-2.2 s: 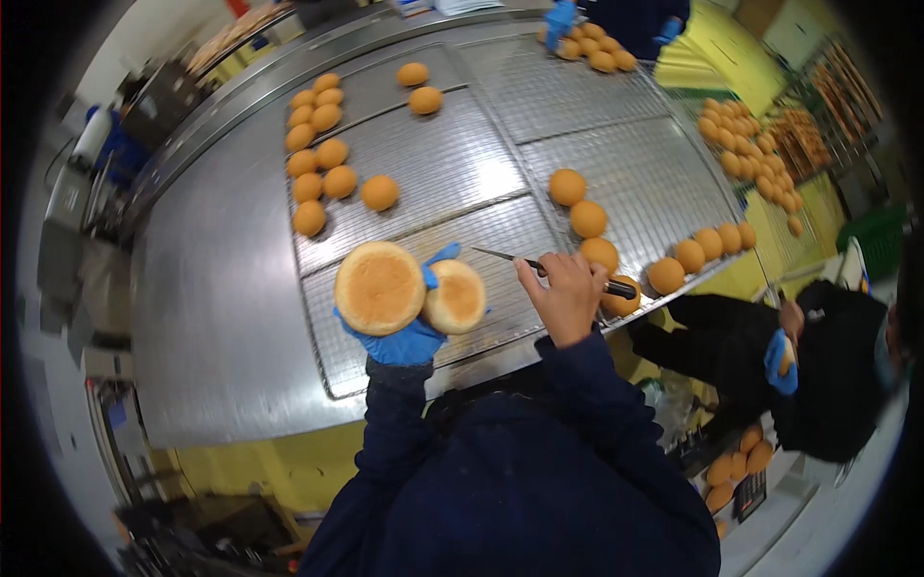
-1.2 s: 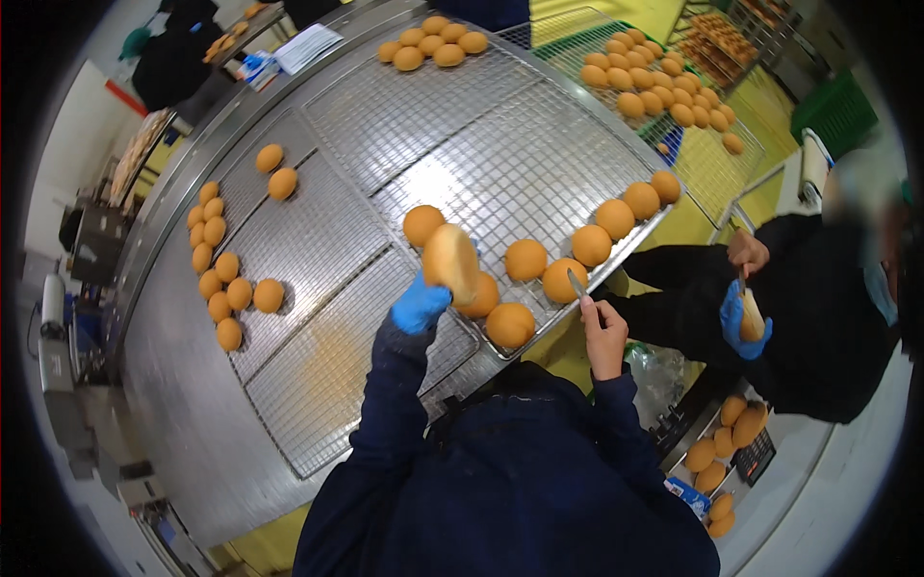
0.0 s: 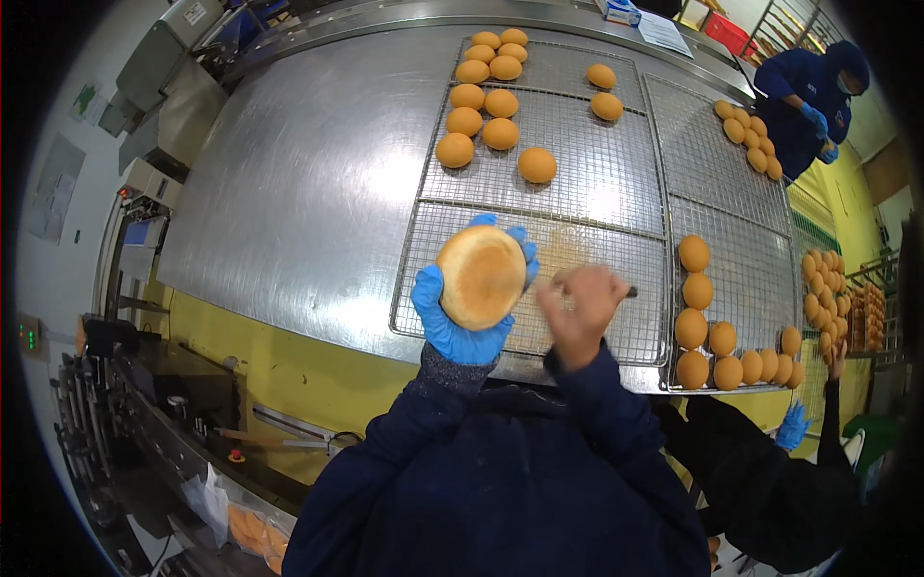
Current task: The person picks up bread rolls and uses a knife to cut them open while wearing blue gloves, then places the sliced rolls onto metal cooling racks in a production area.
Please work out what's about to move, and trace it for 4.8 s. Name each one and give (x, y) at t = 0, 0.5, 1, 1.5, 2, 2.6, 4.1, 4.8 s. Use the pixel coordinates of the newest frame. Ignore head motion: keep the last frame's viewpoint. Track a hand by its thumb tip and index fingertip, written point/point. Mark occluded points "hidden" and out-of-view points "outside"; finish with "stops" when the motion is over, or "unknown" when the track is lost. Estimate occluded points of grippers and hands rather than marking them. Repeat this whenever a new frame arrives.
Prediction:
black-handled knife: (577, 291) (579, 306) (571, 318) (599, 324) (600, 324) (599, 333) (726, 404) (723, 396)
round golden bread roll: (481, 276) (507, 265) (479, 261) (456, 266) (454, 278) (474, 292) (715, 291) (718, 293)
left hand: (412, 262)/(481, 221) (454, 229)/(524, 221) (422, 252)/(473, 215) (450, 293)/(418, 208) (456, 309)/(414, 209) (410, 289)/(474, 223) (723, 350)/(720, 318) (707, 370)/(724, 323)
right hand: (545, 276)/(563, 280) (552, 299)/(577, 302) (555, 311)/(579, 312) (559, 317)/(582, 323) (564, 319)/(587, 327) (550, 335)/(575, 339) (728, 390)/(720, 396) (724, 381)/(722, 384)

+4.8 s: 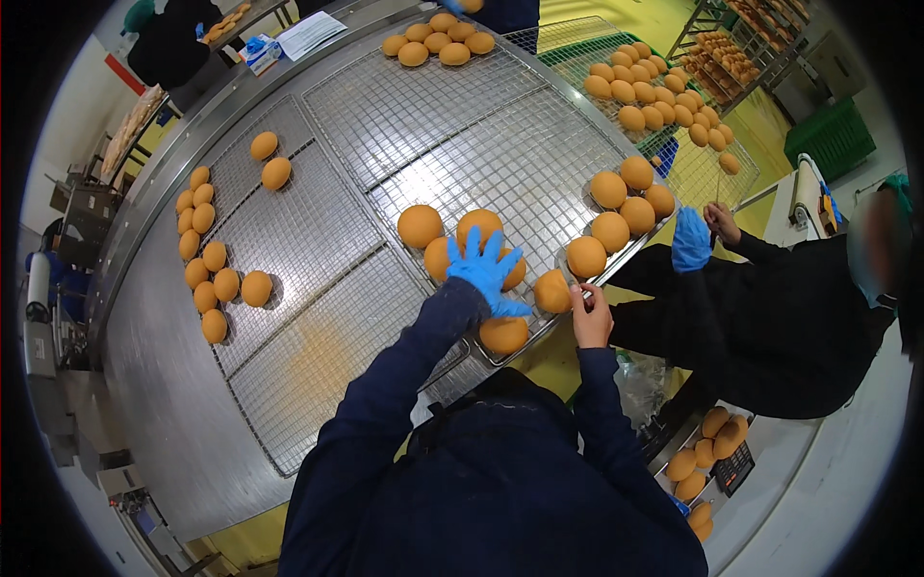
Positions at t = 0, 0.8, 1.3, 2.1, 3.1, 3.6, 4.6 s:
black-handled knife: (588, 300) (583, 295) (553, 308) (316, 395) (393, 388) (372, 383) (411, 430)
round golden bread roll: (205, 296) (205, 296) (205, 296) (205, 296) (204, 274) (291, 406) (350, 451)
round golden bread roll: (227, 284) (227, 284) (227, 284) (227, 284) (169, 282) (225, 431) (292, 480)
left hand: (526, 312)/(513, 249) (504, 307)/(471, 253) (456, 247)/(424, 219) (228, 319)/(203, 320) (159, 290)/(181, 270) (230, 423)/(243, 378) (293, 505)/(293, 448)
right hand: (573, 289)/(579, 288) (570, 292)/(581, 289) (534, 298)/(539, 290) (309, 406)/(317, 389) (370, 394)/(389, 377) (359, 392)/(373, 384) (397, 452)/(405, 438)

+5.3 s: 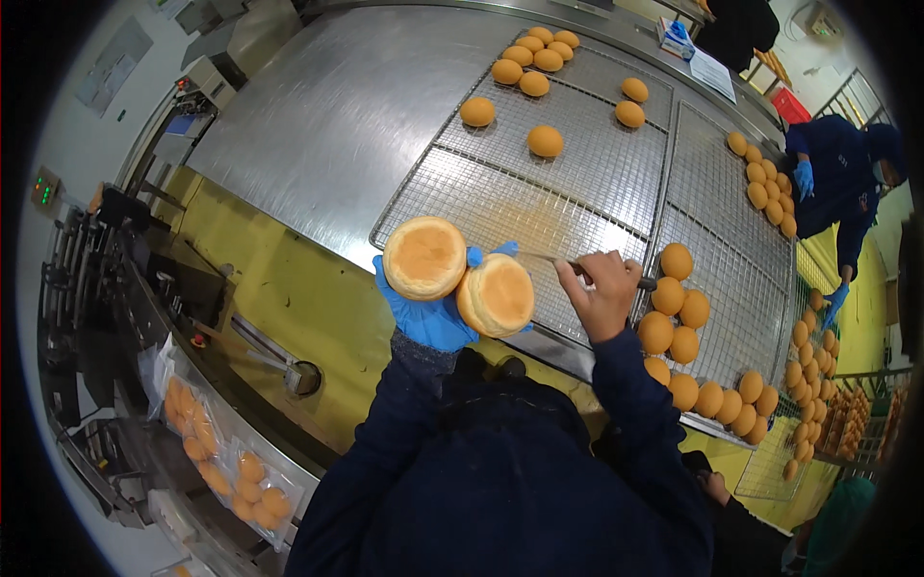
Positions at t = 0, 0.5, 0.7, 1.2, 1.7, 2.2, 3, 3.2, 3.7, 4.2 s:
black-handled knife: (580, 268) (574, 264) (586, 278) (596, 276) (574, 298) (659, 319) (734, 338) (709, 326) (573, 265) (515, 257)
round golden bread roll: (495, 294) (508, 283) (511, 284) (522, 261) (557, 265) (720, 363) (707, 357) stops
round golden bread roll: (424, 258) (443, 244) (447, 248) (468, 210) (508, 212) (553, 258) (523, 262) (540, 245) (466, 216) (441, 208)
left hand: (402, 261)/(449, 243) (382, 250)/(447, 220) (390, 245)/(458, 218) (424, 203)/(494, 197) (461, 190)/(533, 198) (520, 248)/(568, 248) (500, 215)/(550, 223) (503, 199)/(557, 202) (428, 188)/(474, 167) (408, 184)/(452, 160)
right hand: (547, 283)/(570, 285) (544, 275)/(570, 281) (550, 276)/(573, 284) (581, 265)/(593, 286) (531, 282)/(577, 258) (724, 353)/(717, 360) (726, 320)/(723, 334) (665, 279)/(654, 286) (522, 241)/(537, 255) (498, 221)/(507, 236)

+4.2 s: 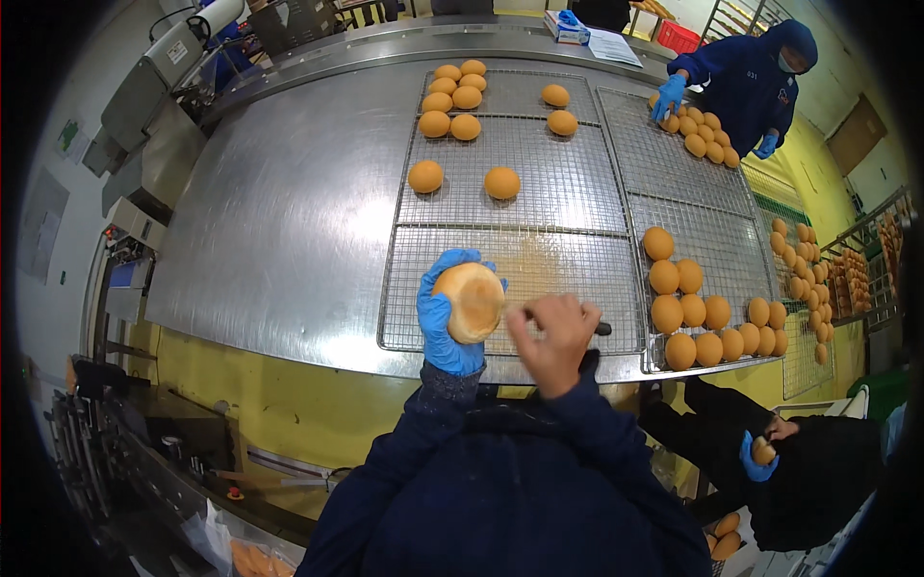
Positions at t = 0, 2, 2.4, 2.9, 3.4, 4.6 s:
black-handled knife: (552, 317) (596, 295) (635, 334) (672, 373) (565, 339) (614, 247)
round golden bread roll: (469, 301) (503, 302) (664, 257) (685, 242) stops
round golden bread roll: (435, 124) (435, 124) (435, 124) (435, 124) (435, 124) (509, 220)
round golden bread roll: (465, 127) (465, 127) (465, 127) (465, 127) (465, 127) (436, 212)
left hand: (437, 295)/(458, 249) (499, 276)/(514, 261) (684, 262)/(672, 240) (661, 229)/(649, 214) (478, 150)/(443, 124) (384, 244)/(445, 188)
right hand: (523, 291)/(535, 301) (570, 287)/(582, 306) (655, 370)/(640, 391) (674, 349)/(663, 366) (566, 312)/(553, 334) (581, 249)/(590, 252)

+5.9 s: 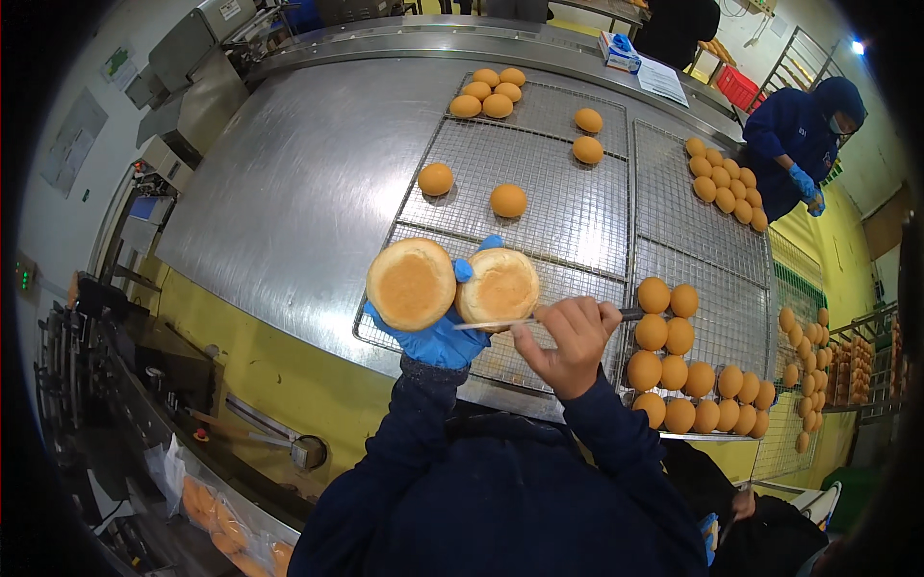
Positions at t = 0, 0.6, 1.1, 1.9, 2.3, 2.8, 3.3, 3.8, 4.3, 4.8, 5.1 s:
black-handled knife: (549, 319) (566, 266) (545, 293) (562, 284) (578, 300) (604, 322) (632, 304) (649, 434) (673, 441) (602, 353) (571, 327)
round golden bread roll: (498, 288) (484, 264) (475, 268) (466, 271) (476, 283) (509, 276) (539, 285) (624, 268) (668, 258) stops
round golden bread roll: (411, 284) (409, 281) (414, 299) (381, 262) (393, 296) (434, 253) (479, 265) (650, 245) (644, 239) (551, 332) (490, 310)
left hand: (371, 295)/(446, 251) (363, 326)/(438, 243) (422, 283)/(449, 247) (345, 285)/(408, 236) (366, 309)/(440, 270) (392, 263)/(453, 226) (438, 267)/(503, 236) (656, 262)/(640, 227) (636, 241)/(631, 225) (508, 317)/(548, 301) (440, 279)/(508, 271)
right hand: (515, 320)/(541, 319) (528, 283)/(546, 288) (519, 282)/(533, 293) (541, 269)/(553, 285) (570, 291)/(574, 306) (594, 312)/(594, 327) (606, 296)/(617, 311) (644, 418)/(644, 426) (671, 429)/(663, 441) (593, 349)/(596, 358) (551, 327)/(562, 335)

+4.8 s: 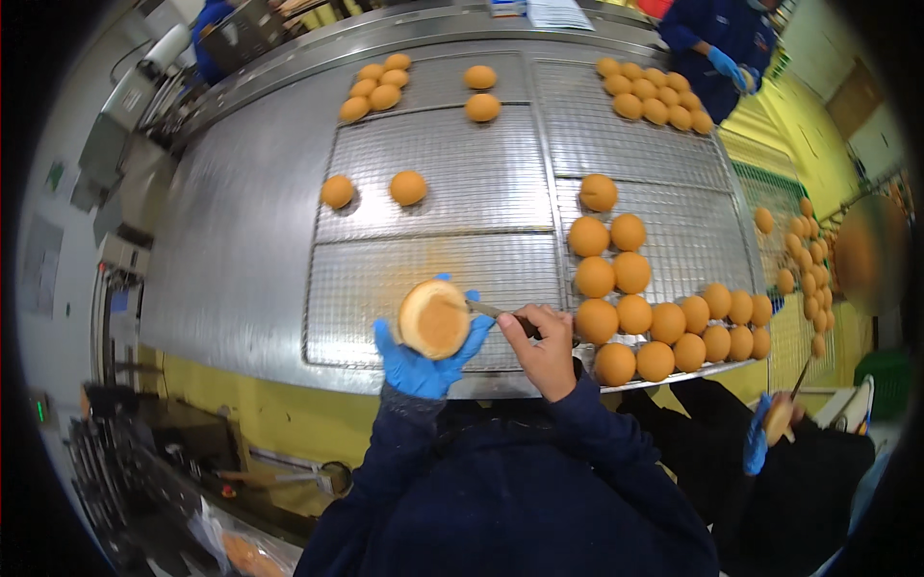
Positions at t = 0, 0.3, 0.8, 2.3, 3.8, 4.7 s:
black-handled knife: (517, 322) (453, 307) (367, 350) (373, 351) (635, 431) (518, 307)
round golden bread roll: (435, 319) (354, 316) (238, 336) (296, 337) (610, 190) (609, 191)
left hand: (386, 316)/(444, 282) (324, 296)/(386, 267) (244, 322)/(295, 269) (286, 302)/(333, 283) (605, 174)/(584, 156) (330, 246)/(313, 247)
right hand: (503, 320)/(514, 328) (432, 314)/(449, 318) (341, 328)/(357, 334) (354, 341)/(372, 345) (628, 418)/(628, 426) (507, 302)/(516, 295)

